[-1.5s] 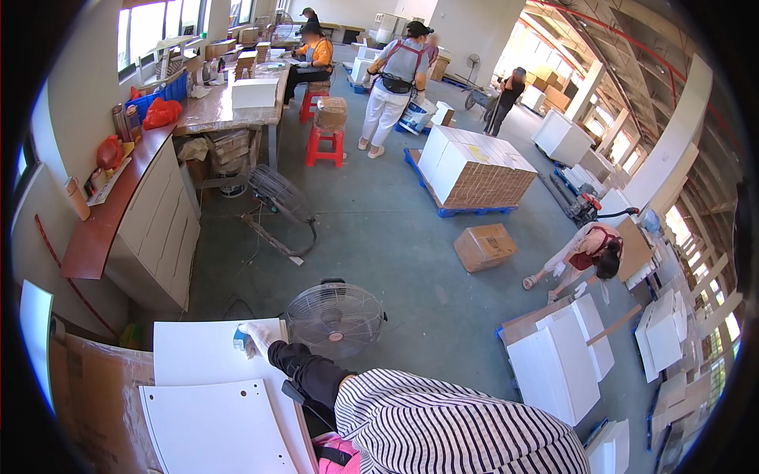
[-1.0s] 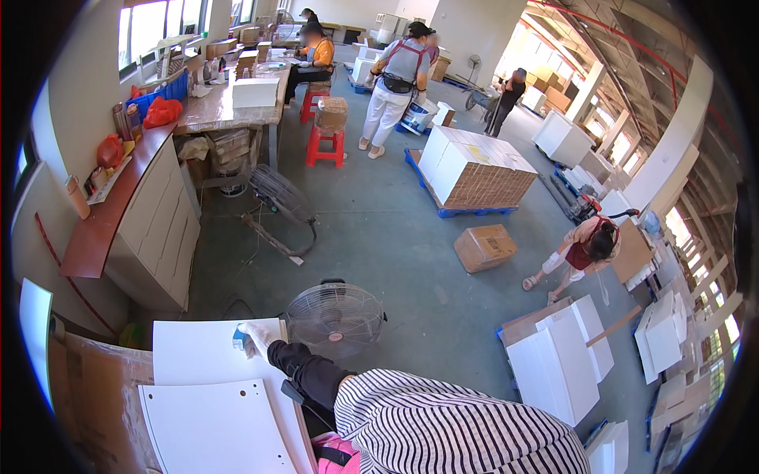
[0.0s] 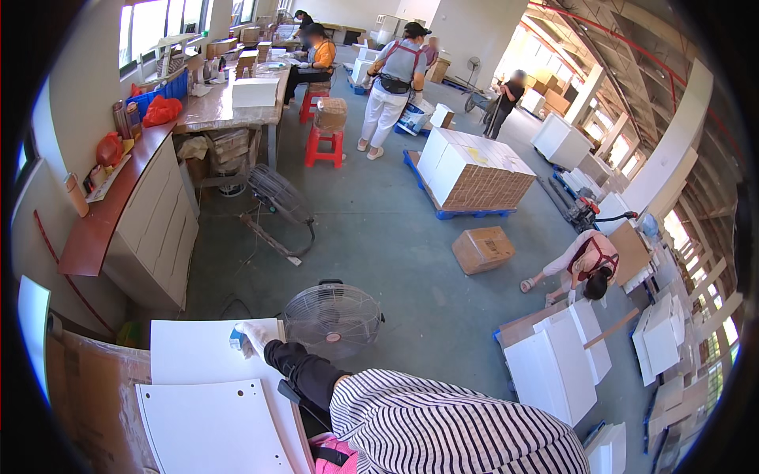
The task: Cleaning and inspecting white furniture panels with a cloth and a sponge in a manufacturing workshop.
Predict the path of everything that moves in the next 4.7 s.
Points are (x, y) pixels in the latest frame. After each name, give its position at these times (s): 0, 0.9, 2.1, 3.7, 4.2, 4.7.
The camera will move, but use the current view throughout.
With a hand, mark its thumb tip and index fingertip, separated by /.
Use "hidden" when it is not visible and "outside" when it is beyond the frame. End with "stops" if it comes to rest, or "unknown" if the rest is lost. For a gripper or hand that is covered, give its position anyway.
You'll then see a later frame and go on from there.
blue sponge block: (236, 338) (238, 338) (237, 338) (236, 337) (237, 360) (271, 405)
right hand: (236, 324)/(236, 335) (235, 323)/(236, 335) (235, 324)/(236, 337) (234, 322)/(235, 337) (238, 343)/(236, 354) (278, 394)/(268, 391)

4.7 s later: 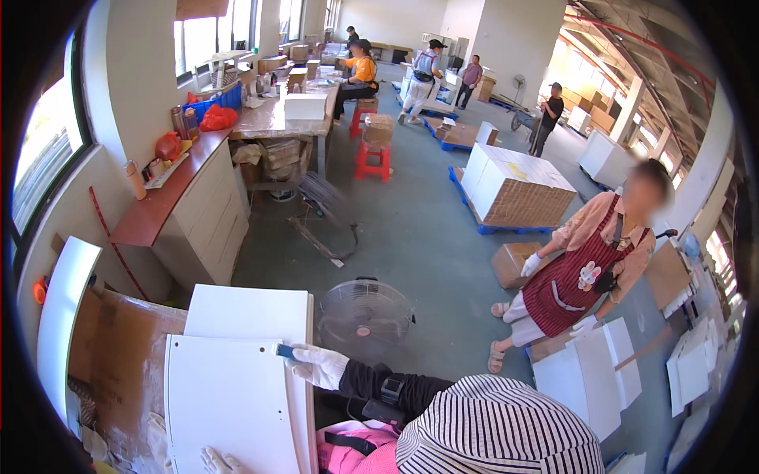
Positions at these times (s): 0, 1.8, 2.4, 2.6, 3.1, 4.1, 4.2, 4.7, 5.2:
blue sponge block: (286, 351) hidden hidden outside outside stops
left hand: (227, 456)/(211, 450) outside unknown
right hand: (297, 350)/(289, 348) (249, 465)/(255, 468) outside outside outside unknown

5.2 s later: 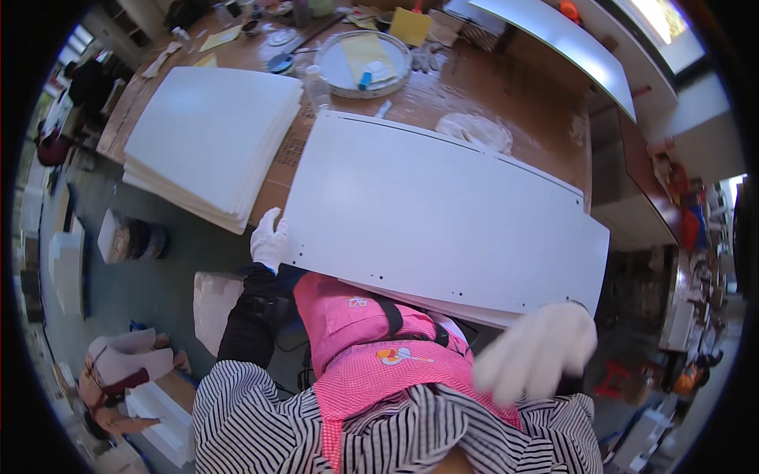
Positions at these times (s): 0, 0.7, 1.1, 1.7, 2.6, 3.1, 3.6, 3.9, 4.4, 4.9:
white panel with drilled holes: (436, 213) (438, 227) (430, 222) (506, 162) (516, 127) (490, 121) (504, 131) stops
white cloth: (474, 132) (474, 132) (474, 132) (474, 134) (474, 139) (547, 241) (587, 231) (581, 227) (553, 205) (503, 189)
left hand: (282, 220)/(276, 212) (268, 199)/(276, 210) (260, 216)/(272, 220) (379, 116)/(372, 109) (420, 63)/(401, 67) (384, 70)/(368, 77) (436, 198)/(451, 171) (422, 219)/(430, 184) (418, 220)/(428, 186) (434, 221)/(436, 182)
right hand: (561, 340)/(528, 369) (559, 291)/(567, 295) (571, 292)/(570, 301) (619, 229)/(617, 237) (474, 137)/(480, 113) (561, 254)/(557, 235) (582, 226)/(589, 222) (573, 221)/(585, 211) (543, 192)/(543, 195) (479, 186)/(494, 163)

